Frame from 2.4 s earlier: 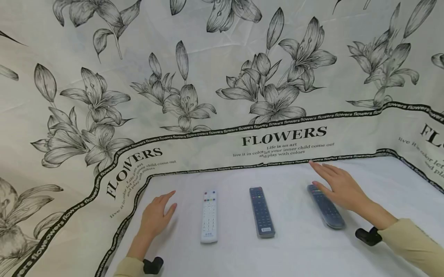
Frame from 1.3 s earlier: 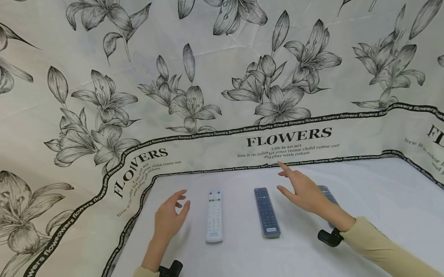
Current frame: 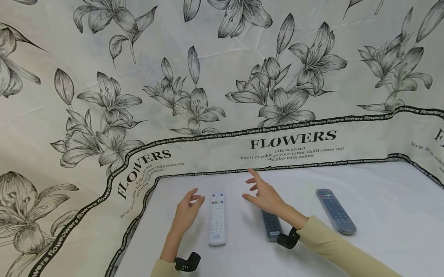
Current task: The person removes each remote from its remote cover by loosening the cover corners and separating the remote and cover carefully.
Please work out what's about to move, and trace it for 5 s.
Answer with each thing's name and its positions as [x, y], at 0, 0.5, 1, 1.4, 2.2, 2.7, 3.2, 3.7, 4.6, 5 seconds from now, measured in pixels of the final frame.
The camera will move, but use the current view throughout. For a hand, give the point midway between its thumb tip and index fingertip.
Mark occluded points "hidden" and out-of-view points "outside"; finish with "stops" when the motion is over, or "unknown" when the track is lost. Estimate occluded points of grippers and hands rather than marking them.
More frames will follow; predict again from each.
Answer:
left hand: [207, 191] [208, 194] [208, 194] [208, 197] [215, 203] [218, 207] stops
right hand: [252, 181] [245, 183] [242, 188] [239, 192] [235, 200] [231, 205] stops

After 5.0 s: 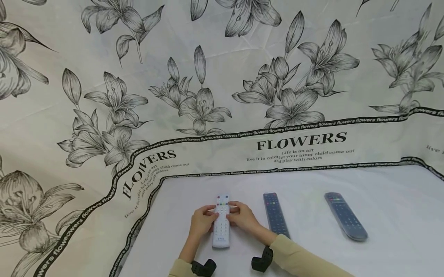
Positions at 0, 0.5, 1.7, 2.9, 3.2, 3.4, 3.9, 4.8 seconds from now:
white remote in clear cover: [222, 221] [223, 217] [224, 211] [218, 196] [217, 193] [216, 195] [216, 202] [217, 221]
left hand: [224, 209] [222, 209] [224, 209] [220, 195] [218, 193] [216, 193] [216, 197] [219, 212]
right hand: [234, 210] [237, 212] [235, 206] [230, 196] [227, 195] [226, 195] [228, 193] [229, 212]

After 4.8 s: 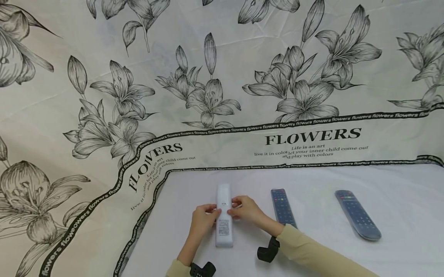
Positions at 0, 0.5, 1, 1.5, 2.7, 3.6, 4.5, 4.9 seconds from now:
left hand: [226, 207] [226, 211] [225, 209] [223, 197] [225, 194] stops
right hand: [237, 207] [237, 211] [238, 209] [238, 197] stops

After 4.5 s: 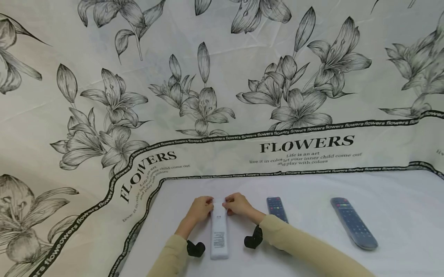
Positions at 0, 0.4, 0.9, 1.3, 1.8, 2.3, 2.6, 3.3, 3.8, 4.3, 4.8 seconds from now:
white remote in clear cover: [219, 228] [219, 228] [224, 224] [223, 223] [219, 220] [218, 216] [219, 211] [218, 212] [218, 213] [218, 211] [219, 207]
left hand: [219, 200] [220, 202] [220, 195] [221, 191] [217, 186] [216, 183] [215, 183] [214, 188] [215, 194] [216, 201] [218, 202]
right hand: [232, 202] [233, 204] [236, 194] [235, 190] [232, 186] [231, 182] [230, 180] [229, 185] [229, 193] [232, 197] [233, 197]

